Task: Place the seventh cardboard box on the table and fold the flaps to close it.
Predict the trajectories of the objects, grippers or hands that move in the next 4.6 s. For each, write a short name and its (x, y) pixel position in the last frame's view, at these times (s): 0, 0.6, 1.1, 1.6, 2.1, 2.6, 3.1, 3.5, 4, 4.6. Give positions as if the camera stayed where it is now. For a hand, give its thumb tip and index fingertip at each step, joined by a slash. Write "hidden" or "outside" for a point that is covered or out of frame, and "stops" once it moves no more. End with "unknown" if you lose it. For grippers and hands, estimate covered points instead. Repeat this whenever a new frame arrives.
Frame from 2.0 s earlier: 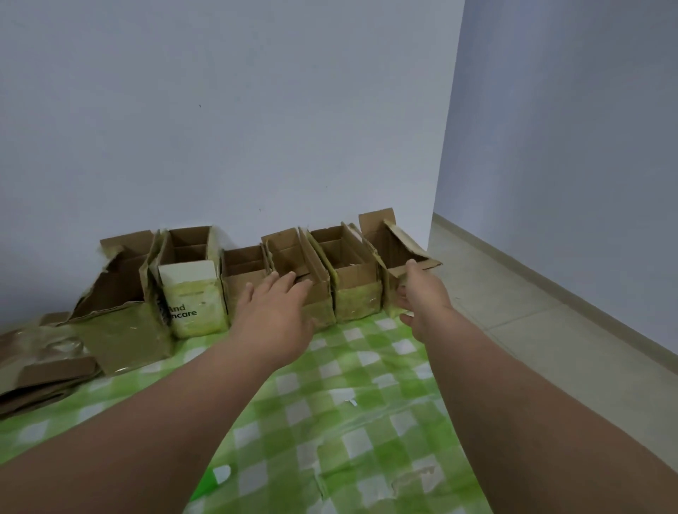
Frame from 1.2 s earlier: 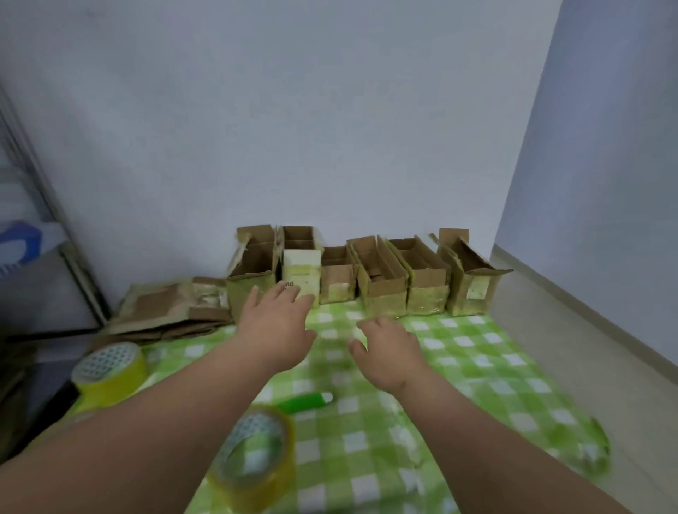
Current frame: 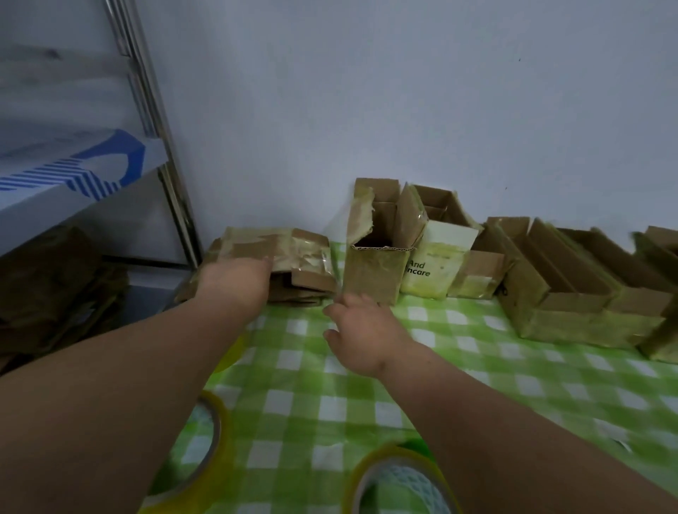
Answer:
small cardboard box with shipping label: (278, 258) (291, 212) (349, 296) (379, 336) (378, 352) (380, 353) (378, 345) (377, 352) (382, 362) (381, 377)
left hand: (256, 277)/(268, 266) (220, 181)/(237, 169) (332, 259)/(332, 226) (323, 320)/(305, 306) (366, 333)/(343, 304) (350, 333)/(344, 338) (339, 331)/(316, 247) (340, 321)/(338, 256) (365, 335)/(348, 283) (378, 363)/(352, 297)
right hand: (328, 326)/(328, 309) (330, 325)/(327, 292) (425, 307)/(404, 298) (494, 328)/(467, 357) (442, 336)/(421, 345) (441, 342)/(430, 331) (422, 328)/(478, 261) (421, 331)/(423, 272) (415, 350)/(414, 310) (413, 363)/(419, 312)

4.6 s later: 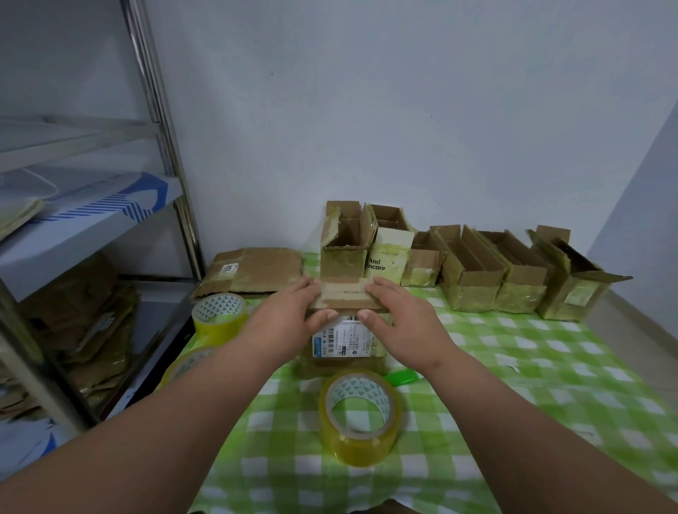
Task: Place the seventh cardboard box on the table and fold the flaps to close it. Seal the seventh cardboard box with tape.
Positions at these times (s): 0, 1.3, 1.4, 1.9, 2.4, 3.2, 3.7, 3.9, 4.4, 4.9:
roll of yellowish packing tape: (360, 415) (354, 410) (355, 408) (359, 398) (364, 363) (433, 267) (433, 282) (435, 289) (435, 309) (430, 313)
left hand: (337, 308)/(321, 274) (320, 331)/(318, 280) (311, 338)/(312, 289) (313, 350)/(326, 353) (313, 321)/(313, 333) (274, 240)/(278, 239) (285, 265)/(292, 266) (288, 277)/(296, 277) (288, 291)/(303, 289) (297, 309)/(300, 304)
right hand: (359, 308)/(365, 281) (341, 452)/(351, 417) (347, 451)/(351, 428) (359, 443)/(356, 414) (364, 386)/(378, 386) (419, 219)/(435, 243) (412, 247)/(439, 256) (411, 255)/(438, 264) (412, 271)/(430, 279) (406, 272)/(420, 287)

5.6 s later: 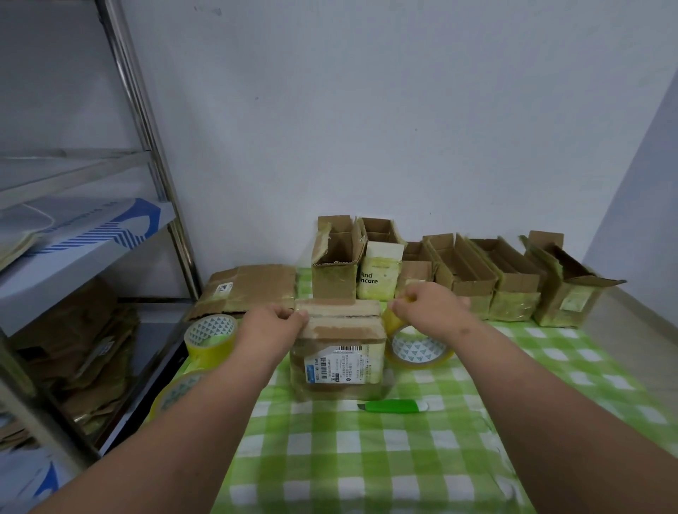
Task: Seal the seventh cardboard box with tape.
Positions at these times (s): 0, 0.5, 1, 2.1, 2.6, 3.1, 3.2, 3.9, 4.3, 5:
small cardboard box with shipping label: (339, 348) (346, 350) (343, 349) (332, 354) (312, 356) (306, 357) (308, 357) (308, 355) (326, 339) (331, 341)
roll of yellowish packing tape: (417, 337) (417, 344) (417, 348) (398, 353) (357, 399) (341, 430) (344, 438) (336, 447) (327, 421) (335, 421)
left hand: (306, 307)/(304, 319) (342, 315)/(334, 290) (392, 350)/(382, 302) (349, 340)/(318, 296) (319, 373)/(330, 322) (298, 373)/(326, 335) (298, 373)/(328, 335) (324, 354)/(320, 323) (323, 334)/(329, 307) (308, 339)/(315, 322)
right hand: (391, 294)/(399, 308) (399, 296)/(398, 298) (402, 299)/(394, 304) (404, 331)/(400, 327) (364, 396)/(364, 361) (353, 442)/(339, 433) (354, 443)/(342, 441) (345, 426)/(334, 440) (328, 451)/(322, 426) (367, 408)/(359, 416)

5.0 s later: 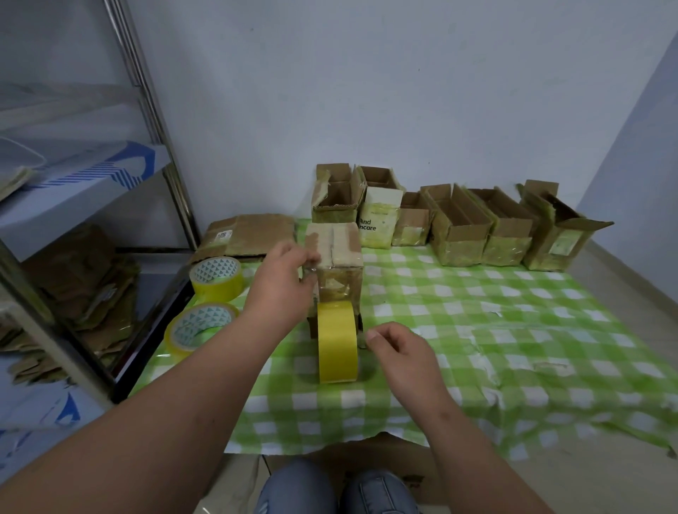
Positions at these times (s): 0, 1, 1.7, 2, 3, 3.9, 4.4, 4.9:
green utility knife: hidden (379, 300) (340, 292) (337, 292) (385, 320) (398, 328) (406, 333) (406, 333)
left hand: (311, 271)/(318, 256) (340, 310)/(308, 257) (340, 317)/(309, 261) (342, 316)/(309, 261) (338, 316)/(309, 258) (341, 318)/(315, 265) (333, 328)/(332, 285) (320, 290)/(316, 301)
right hand: (368, 330)/(360, 337) (385, 303)/(378, 292) (351, 288)/(338, 279) (348, 291)/(337, 285) (400, 319)/(387, 307) (349, 291)/(342, 297) (343, 296)/(328, 300) (336, 306)/(374, 254)

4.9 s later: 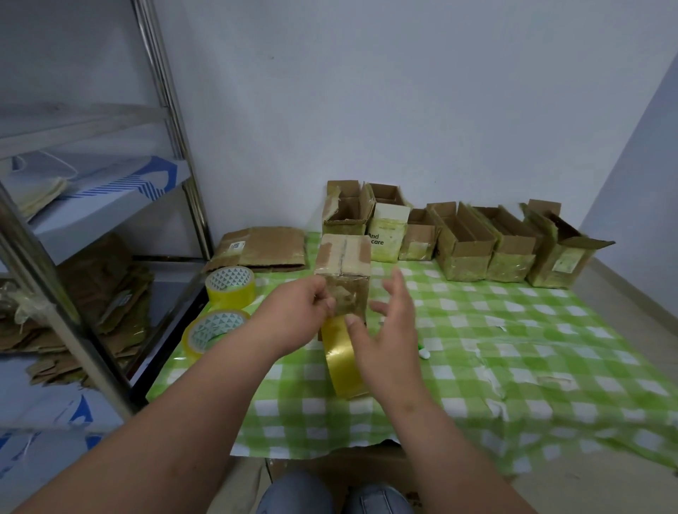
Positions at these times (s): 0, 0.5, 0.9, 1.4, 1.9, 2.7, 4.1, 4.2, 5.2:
roll of yellowish packing tape: (344, 356) (339, 330) (403, 320) (418, 290) (415, 289) (401, 307) (379, 326) (379, 326) (373, 326)
left hand: (331, 298)/(327, 309) (296, 281)/(294, 291) (291, 257)/(289, 259) (292, 258)/(295, 259) (295, 264)/(296, 268) (312, 280)/(305, 288) (297, 285)/(313, 277) (303, 285)/(313, 279) (311, 291)/(311, 275)
right hand: (346, 314)/(383, 266) (346, 339)/(353, 343) (395, 282)/(415, 307) (419, 251)/(419, 270) (408, 250)/(408, 258) (402, 268)/(380, 278) (356, 292)/(364, 291) (355, 291)/(364, 291) (338, 286)/(367, 295)

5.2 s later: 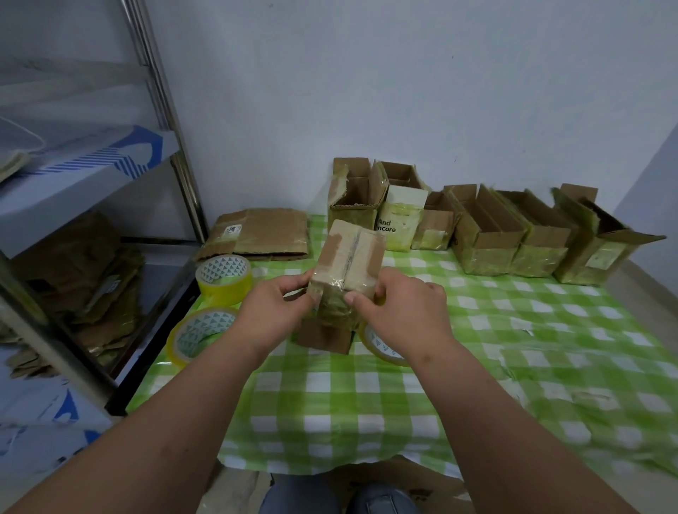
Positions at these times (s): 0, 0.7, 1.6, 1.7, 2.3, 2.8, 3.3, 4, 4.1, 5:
small cardboard box with shipping label: (342, 283) (331, 284) (339, 286) (343, 284) (376, 290) (375, 289) (375, 286) (383, 293) stops
roll of yellowish packing tape: (388, 334) (376, 329) (392, 328) (389, 332) (349, 366) (343, 357) (353, 365) (353, 358) stops
green utility knife: (432, 352) (432, 352) (432, 352) (432, 352) (432, 352) (432, 352) (432, 352) (428, 348) (423, 349) (412, 312)
left hand: (315, 289)/(316, 270) (316, 301)/(308, 287) (305, 280)/(304, 269) (307, 265)/(303, 257) (350, 300)/(335, 248) (341, 285)/(324, 248) (346, 275)/(320, 274) (363, 311)/(343, 288) (360, 312)/(344, 287) (358, 311)/(345, 307)
right hand: (347, 286)/(382, 297) (342, 297)/(361, 298) (366, 313)/(377, 273) (366, 310)/(380, 268) (338, 362)/(357, 309) (348, 348)/(352, 316) (357, 339)/(365, 311) (429, 350)/(432, 341) (431, 350)/(434, 345) (417, 307)/(408, 303)

